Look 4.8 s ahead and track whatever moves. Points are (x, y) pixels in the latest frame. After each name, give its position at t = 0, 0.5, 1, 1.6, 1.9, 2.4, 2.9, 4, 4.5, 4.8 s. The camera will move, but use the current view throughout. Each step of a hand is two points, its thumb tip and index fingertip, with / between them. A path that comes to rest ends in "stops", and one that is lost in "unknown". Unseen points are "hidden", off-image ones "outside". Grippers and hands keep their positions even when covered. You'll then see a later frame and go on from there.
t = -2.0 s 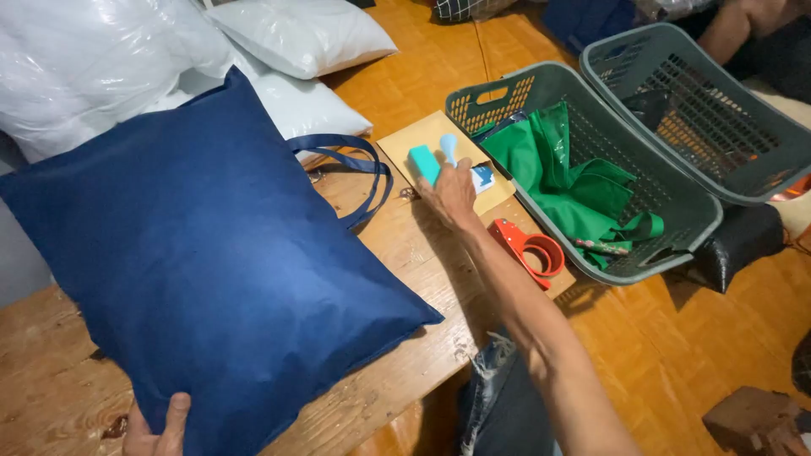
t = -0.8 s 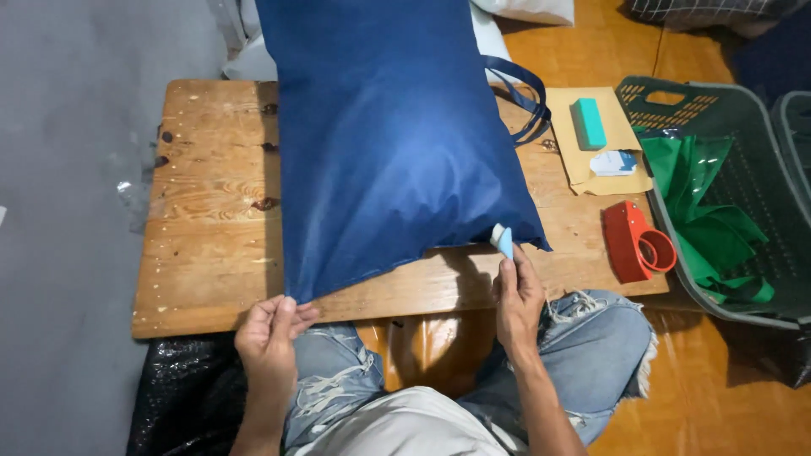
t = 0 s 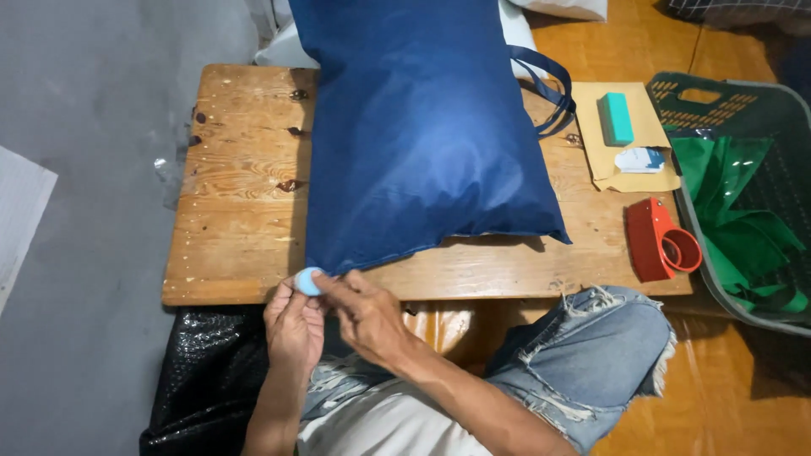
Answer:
stuffed navy blue tote bag: (418, 120) (419, 123) (415, 129) (424, 139) (422, 140) (421, 137) (417, 143) (405, 144) (416, 145) (417, 145)
small light blue brush: (313, 282) (350, 272) (354, 272) (412, 258) (384, 271) (394, 268) (424, 263) (462, 264) (477, 265) (489, 268)
left hand: (301, 282)/(304, 277) (303, 287)/(308, 284) (324, 282)/(327, 287) (337, 281)/(342, 278) (362, 267)/(377, 269) (362, 271)/(372, 283) (391, 258)/(398, 265) (393, 256)/(402, 266) (419, 252)/(427, 264) (430, 265)/(437, 266)
right hand: (339, 300)/(314, 279) (377, 296)/(355, 266) (378, 298)/(357, 269) (425, 292)/(414, 256) (402, 297)/(387, 268) (413, 298)/(399, 264) (438, 292)/(427, 266) (468, 292)/(461, 262) (483, 291)/(483, 261) (493, 292)/(492, 265)

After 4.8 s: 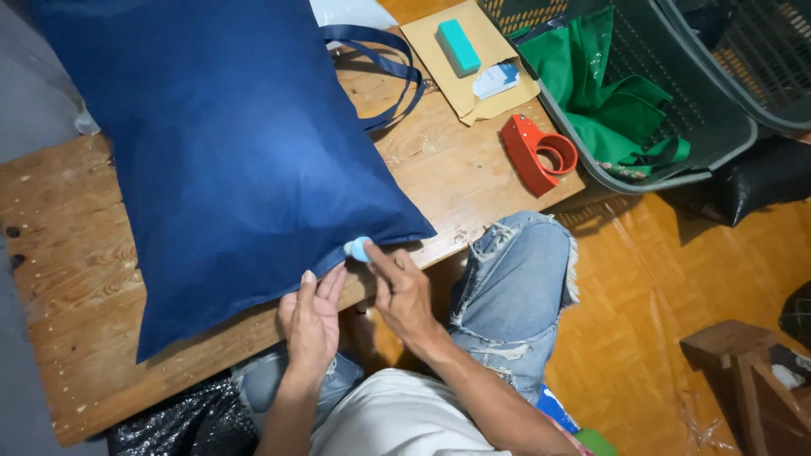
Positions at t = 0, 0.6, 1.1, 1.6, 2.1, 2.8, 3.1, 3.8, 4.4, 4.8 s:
small light blue brush: (362, 250) (346, 266) (386, 251) (410, 245) (425, 246) (432, 247) (431, 247) (373, 210) (327, 245) (319, 247)
left hand: (308, 272)/(317, 269) (325, 256)/(338, 263) (333, 262)/(345, 271) (350, 254)/(367, 263) (356, 239)/(379, 255) (393, 252)/(399, 246) (392, 255)/(396, 251) (310, 301)/(266, 292) (285, 254)/(280, 263) (301, 301)/(251, 296)
right hand: (377, 269)/(363, 245) (356, 285)/(346, 264) (398, 270)/(388, 246) (419, 264)/(413, 239) (431, 266)/(430, 243) (441, 268)/(439, 245) (438, 265)/(437, 241) (362, 230)/(363, 224) (297, 268)/(319, 259) (286, 270)/(309, 267)

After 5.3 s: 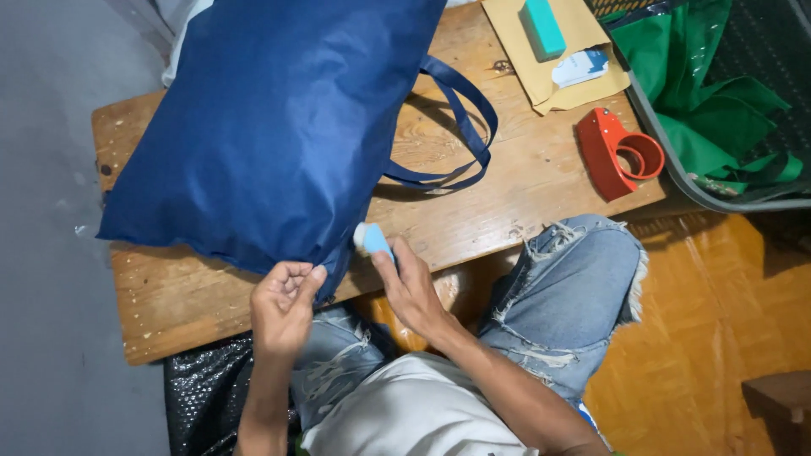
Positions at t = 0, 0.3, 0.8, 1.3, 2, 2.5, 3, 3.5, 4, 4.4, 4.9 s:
stuffed navy blue tote bag: (286, 120) (294, 122) (289, 124) (288, 120) (287, 111) (291, 110) (291, 111) (288, 109) (289, 103) stops
small light blue brush: (376, 243) (354, 269) (338, 288) (386, 218) (320, 265) (338, 230) (363, 195) (316, 270) (372, 165) (369, 185) (408, 159)
left hand: (319, 271)/(315, 272) (320, 263)/(319, 270) (314, 267)/(316, 273) (299, 284)/(300, 286) (299, 225)/(302, 229) (289, 224)/(298, 233) (287, 220)/(296, 230) (287, 214)/(294, 228) (293, 220)/(300, 229) (294, 221)/(302, 231) (298, 223)/(306, 237)
right hand: (379, 253)/(375, 258) (357, 281)/(363, 285) (342, 294)/(359, 301) (388, 226)/(388, 236) (323, 270)/(330, 273) (340, 237)/(352, 242) (361, 206)/(368, 218) (322, 280)/(336, 279) (368, 179)/(376, 186) (364, 195)/(372, 208) (384, 182)/(406, 177)

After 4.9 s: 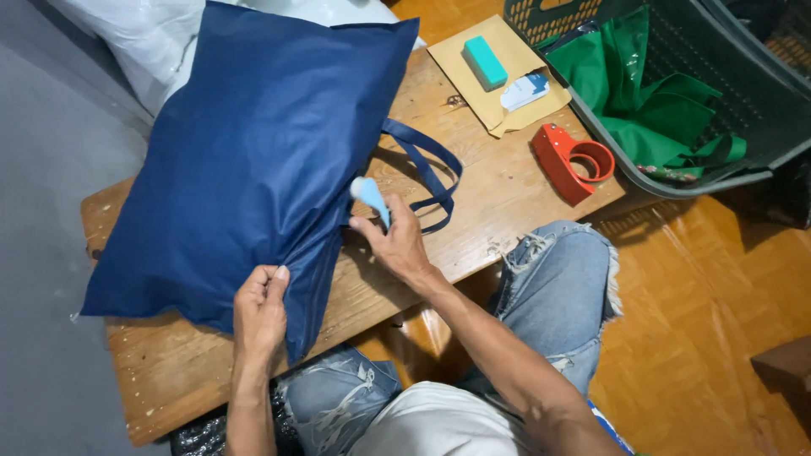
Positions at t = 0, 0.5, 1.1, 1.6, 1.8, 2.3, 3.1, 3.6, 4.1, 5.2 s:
stuffed navy blue tote bag: (251, 167) (254, 163) (255, 170) (244, 177) (261, 177) (267, 183) stops
small light blue brush: (371, 196) (324, 228) (311, 233) (342, 240) (365, 250) (336, 237) (343, 216) (307, 272) (276, 334) (350, 134)
left hand: (281, 272)/(290, 283) (330, 258)/(311, 241) (288, 236)/(286, 224) (286, 213)/(303, 223) (280, 225)/(288, 233) (271, 216)/(265, 221) (284, 213)/(275, 222) (280, 212)/(270, 229) (283, 214)/(281, 222) (324, 194)/(312, 183)
right hand: (352, 220)/(372, 212) (357, 218)/(347, 222) (330, 235)/(330, 231) (334, 253)/(343, 248) (360, 266)/(366, 262) (319, 260)/(342, 247) (343, 240)/(339, 241) (313, 282)/(321, 280) (294, 341)/(291, 335) (334, 154)/(350, 157)

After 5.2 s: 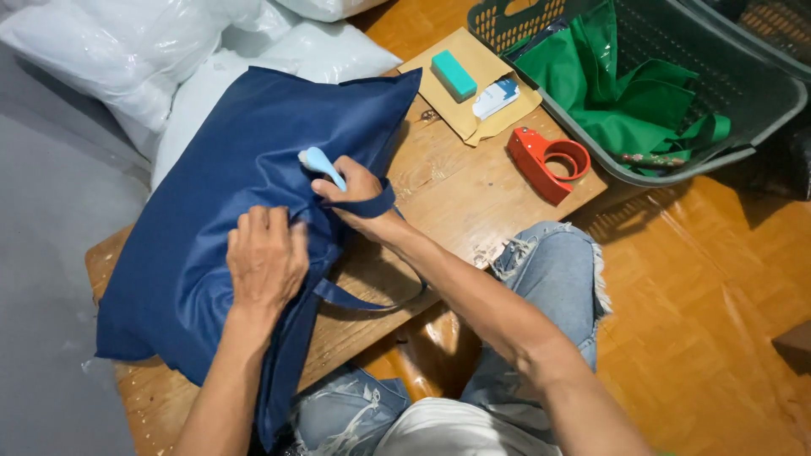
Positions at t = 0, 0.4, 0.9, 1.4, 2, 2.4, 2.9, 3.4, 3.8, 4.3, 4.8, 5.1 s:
stuffed navy blue tote bag: (247, 225) (259, 225) (256, 223) (255, 222) (256, 224) (252, 227) (253, 225) (254, 226) (249, 226) (249, 239) stops
small light blue brush: (322, 165) (349, 198) (344, 198) (313, 266) (343, 198) (352, 183) (376, 164) (285, 134) (368, 183) (407, 222) (381, 204) (330, 254)
left hand: (301, 226)/(286, 218) (294, 216)/(288, 217) (280, 209)/(284, 209) (279, 204)/(283, 207) (285, 208)/(286, 212) (287, 209)/(287, 212) (288, 204)/(286, 213) (335, 183)/(311, 166) (303, 177)/(307, 165) (311, 202)/(301, 217) (319, 203)/(302, 218) (318, 200)/(301, 215)
right hand: (308, 187)/(325, 187) (336, 216)/(357, 216) (349, 205)/(351, 222) (320, 270)/(329, 281) (349, 208)/(356, 223) (357, 191)/(363, 201) (370, 179)/(404, 128) (312, 156)/(300, 147) (360, 200)/(380, 174) (387, 243)/(403, 224) (386, 212)/(392, 215) (338, 263)/(347, 264)

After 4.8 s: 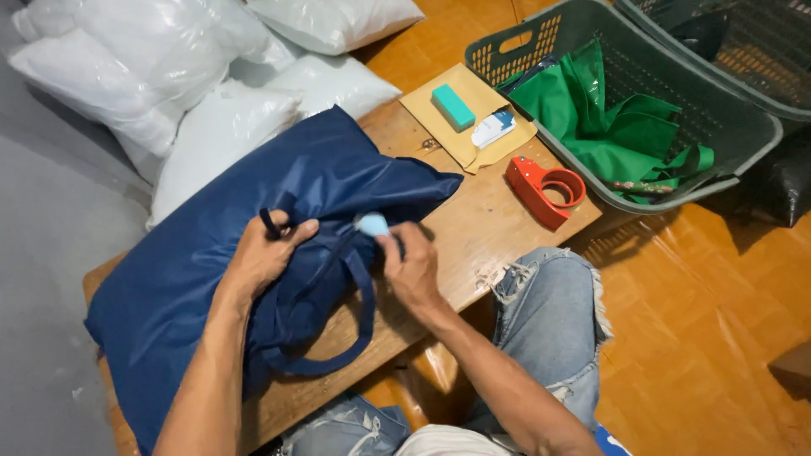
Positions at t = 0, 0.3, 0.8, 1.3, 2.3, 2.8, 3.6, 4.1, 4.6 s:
stuffed navy blue tote bag: (238, 269) (240, 265) (236, 267) (240, 268) (243, 260) (240, 260) (244, 243) (247, 237) (247, 234)
small light blue brush: (375, 227) (324, 276) (301, 297) (310, 289) (395, 205) (439, 187) (411, 204) (450, 162) (432, 179)
left hand: (313, 225)/(297, 241) (312, 222)/(295, 237) (313, 225)/(296, 240) (313, 225)/(300, 238) (371, 209)/(362, 191) (370, 212)/(366, 185) (406, 179)/(411, 178) (414, 187)/(421, 182) (408, 184)/(419, 180)
right hand: (380, 235)/(386, 237) (333, 285)/(341, 286) (306, 304)/(317, 304) (316, 298)/(327, 300) (401, 214)/(409, 219) (416, 200)/(434, 194) (416, 211)/(423, 212) (458, 172)/(454, 180) (440, 184)/(441, 196)

